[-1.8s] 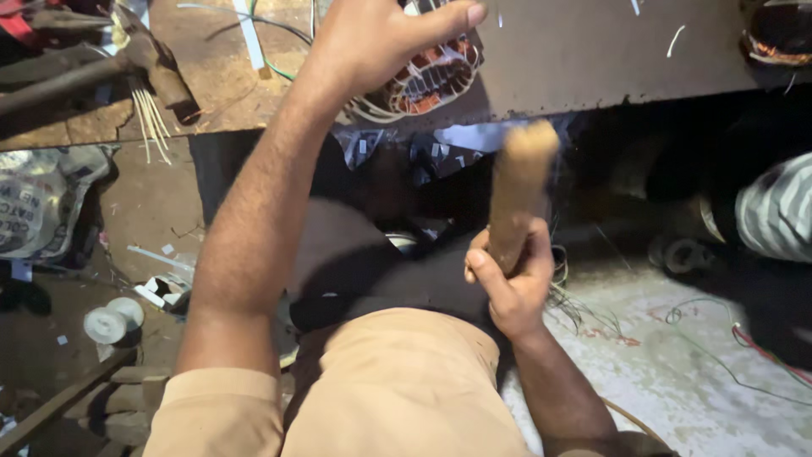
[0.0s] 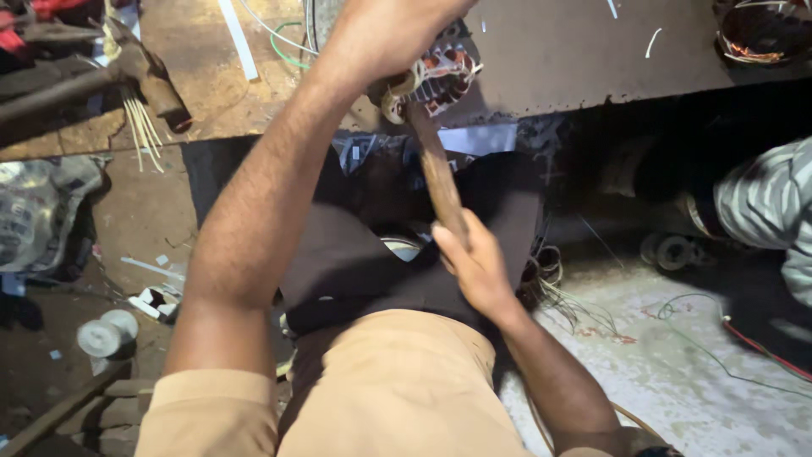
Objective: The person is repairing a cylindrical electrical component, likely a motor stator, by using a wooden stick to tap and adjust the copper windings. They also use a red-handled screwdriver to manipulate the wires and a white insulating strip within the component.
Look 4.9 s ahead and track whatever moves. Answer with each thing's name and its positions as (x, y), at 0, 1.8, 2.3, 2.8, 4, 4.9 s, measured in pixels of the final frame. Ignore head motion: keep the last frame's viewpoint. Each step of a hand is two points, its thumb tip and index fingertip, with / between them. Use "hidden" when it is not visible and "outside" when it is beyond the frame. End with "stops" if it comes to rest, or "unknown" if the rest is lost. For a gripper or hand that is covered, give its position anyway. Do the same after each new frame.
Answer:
motor stator with copper windings and lead wires: hidden hidden (437, 58) (438, 59) (412, 55) (413, 60)
wooden stick: (438, 175) (700, 358) (435, 174) (539, 166) (697, 330) (459, 149)
right hand: (444, 238)/(452, 228) (563, 304)/(562, 272) (444, 240)/(448, 226) (510, 241)/(534, 221) (558, 298)/(575, 258) (474, 202)/(493, 185)

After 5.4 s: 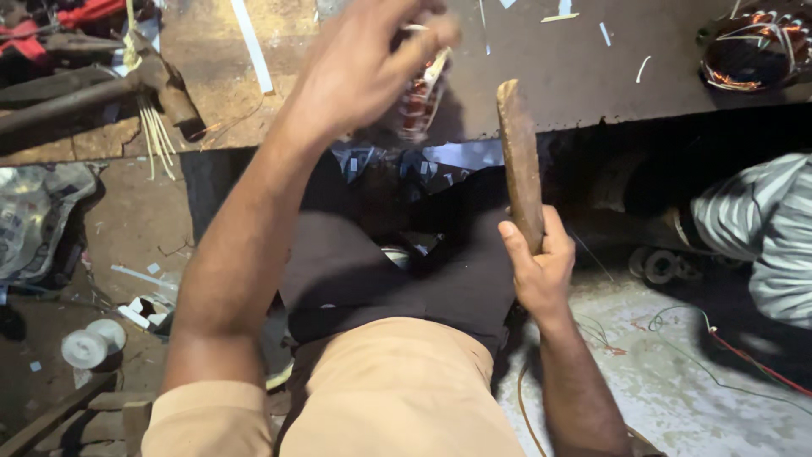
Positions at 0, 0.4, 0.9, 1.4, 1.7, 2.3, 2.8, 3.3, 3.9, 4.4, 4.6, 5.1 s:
motor stator with copper windings and lead wires: (409, 86) (425, 94) (411, 68) (432, 81) (427, 69) (432, 60) (433, 82) (438, 89) (435, 93) (401, 87) (411, 84) (420, 85)
wooden stick: (521, 165) (536, 160) (559, 179) (715, 356) (671, 361) (588, 171) (614, 203) (707, 423) (382, 222) (490, 196) (652, 406) (431, 186)
left hand: (447, 33)/(436, 11) (472, 91)/(431, 35) (456, 24)/(438, 28) (471, 40)/(457, 42) outside/(435, 8) outside/(419, 8) (456, 88)/(455, 20) (507, 73)/(463, 38) (471, 76)/(456, 51) (390, 21)/(404, 22) (408, 14)/(411, 28) (424, 8)/(424, 21)
right hand: (504, 223)/(514, 219) (508, 222)/(516, 209) (509, 236)/(519, 217) (606, 311)/(622, 295) (521, 309)/(530, 271) (496, 262)/(504, 242) (534, 268)/(550, 232) (589, 340)/(672, 338) (380, 265)/(381, 254) (450, 254)/(462, 231) (518, 279)/(543, 260) (449, 235)/(465, 221)

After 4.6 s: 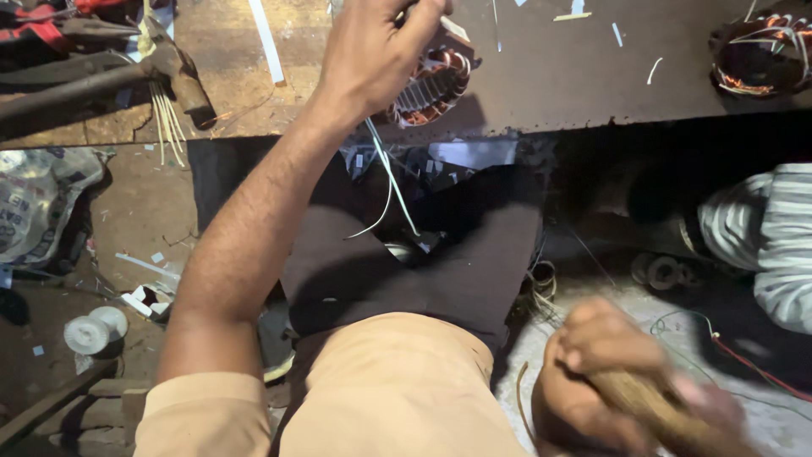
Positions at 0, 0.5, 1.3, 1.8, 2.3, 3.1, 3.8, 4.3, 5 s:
motor stator with copper windings and lead wires: (429, 76) (438, 77) (453, 69) (453, 82) (459, 80) (451, 80) (445, 75) (438, 72) hidden
wooden stick: (660, 413) (443, 180) (590, 186) (716, 359) (473, 177) (498, 176) (564, 183) (685, 327) (586, 276)
left hand: (431, 3)/(432, 19) outside/(446, 12) (469, 76)/(472, 6) outside outside outside outside outside unknown
right hand: (528, 279)/(554, 261) (459, 231)/(476, 218) (531, 230)/(548, 215) (593, 344)/(624, 286) (474, 229)/(487, 223) (488, 233)/(508, 213) (529, 254)/(538, 232) (537, 288)/(547, 258) (488, 254)/(507, 228)

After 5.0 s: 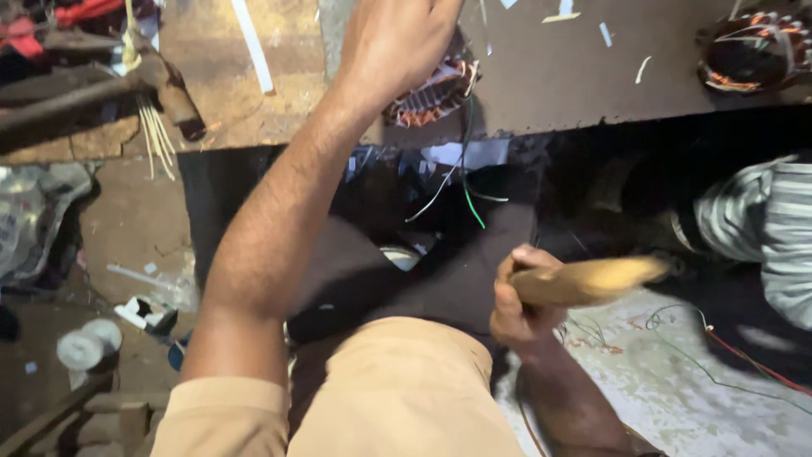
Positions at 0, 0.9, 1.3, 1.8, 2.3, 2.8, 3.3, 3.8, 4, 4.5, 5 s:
motor stator with copper windings and lead wires: hidden (424, 92) (432, 90) (428, 79) (444, 81) (459, 74) (457, 76) (461, 76) (465, 72) (453, 85) (450, 82)
wooden stick: (586, 282) (577, 106) outside (625, 59) stops
red-handled screwdriver: (483, 18) (483, 18) (483, 18) outside (489, 169) (480, 169) (480, 159) (465, 145) (474, 169) (462, 128) (471, 132)
right hand: (487, 257)/(504, 230) (550, 158)/(580, 142) (572, 22)/outside outside (475, 176)/(488, 161) (468, 179)/(474, 162) (468, 167)/(463, 143) (465, 174)/(465, 168) (460, 171)/(461, 156) (445, 147)/(440, 109) (465, 166)/(462, 146)

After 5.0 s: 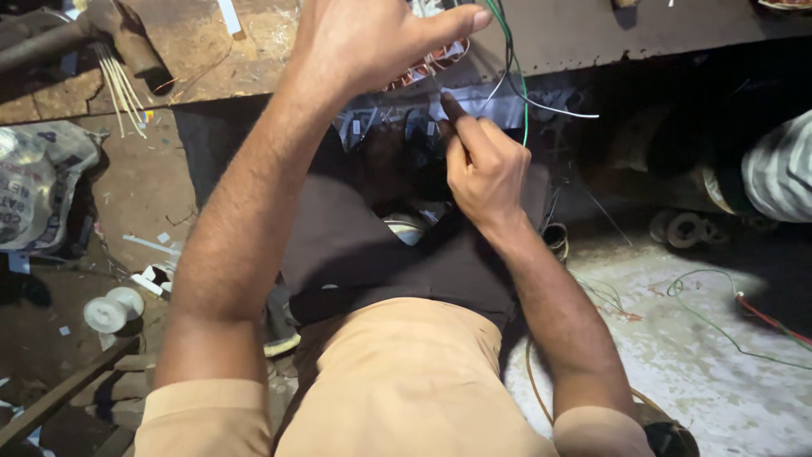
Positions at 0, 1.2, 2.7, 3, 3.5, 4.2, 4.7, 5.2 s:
motor stator with copper windings and lead wires: (429, 36) (439, 33) (460, 20) (466, 20) (464, 18) (472, 15) stops
red-handled screwdriver: (443, 94) (441, 83) (460, 142) (453, 101) (481, 151) (464, 114) (450, 92) (479, 125)
left hand: (476, 20)/(435, 30) (469, 11)/(425, 22) (499, 11)/outside outside (507, 5)/outside (514, 11)/outside outside (514, 8)/outside
right hand: (454, 134)/(450, 112) (447, 121)/(449, 111) (451, 130)/(447, 96) (458, 129)/(454, 105) (463, 136)/(465, 122) (468, 137)/(462, 109) (460, 124)/(462, 117) (475, 129)/(472, 104)

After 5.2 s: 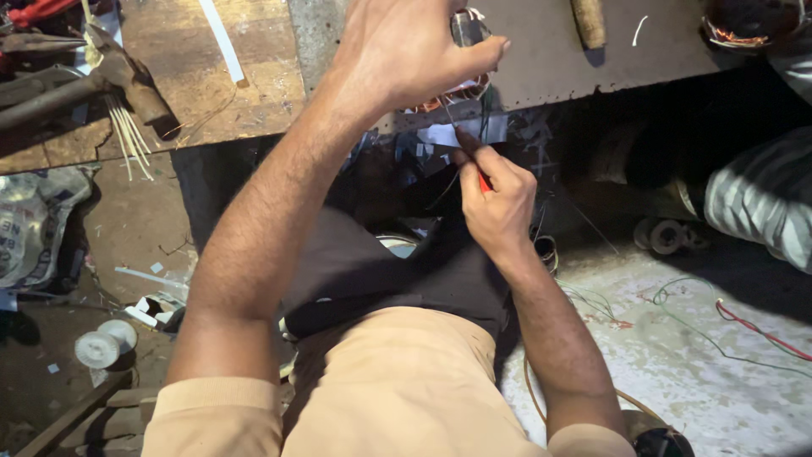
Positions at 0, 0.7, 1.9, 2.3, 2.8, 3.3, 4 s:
motor stator with copper windings and lead wires: (457, 57) (457, 52) (452, 73) (454, 74) (456, 74) (457, 74) (461, 70)
red-handled screwdriver: (469, 155) (450, 124) (453, 167) (452, 163) (450, 165) (440, 145) hidden
left hand: (495, 51)/(462, 12) (498, 47)/(460, 17) (509, 75)/(463, 6) (512, 77)/(467, 5) (512, 75)/(464, 11) (515, 79)/(468, 22) (525, 56)/(480, 35)
right hand: (465, 156)/(461, 135) (453, 157)/(454, 146) (442, 162)/(442, 137) (443, 160)/(444, 136) (441, 161)/(439, 134) (440, 161)/(440, 135) (429, 138)/(429, 115)

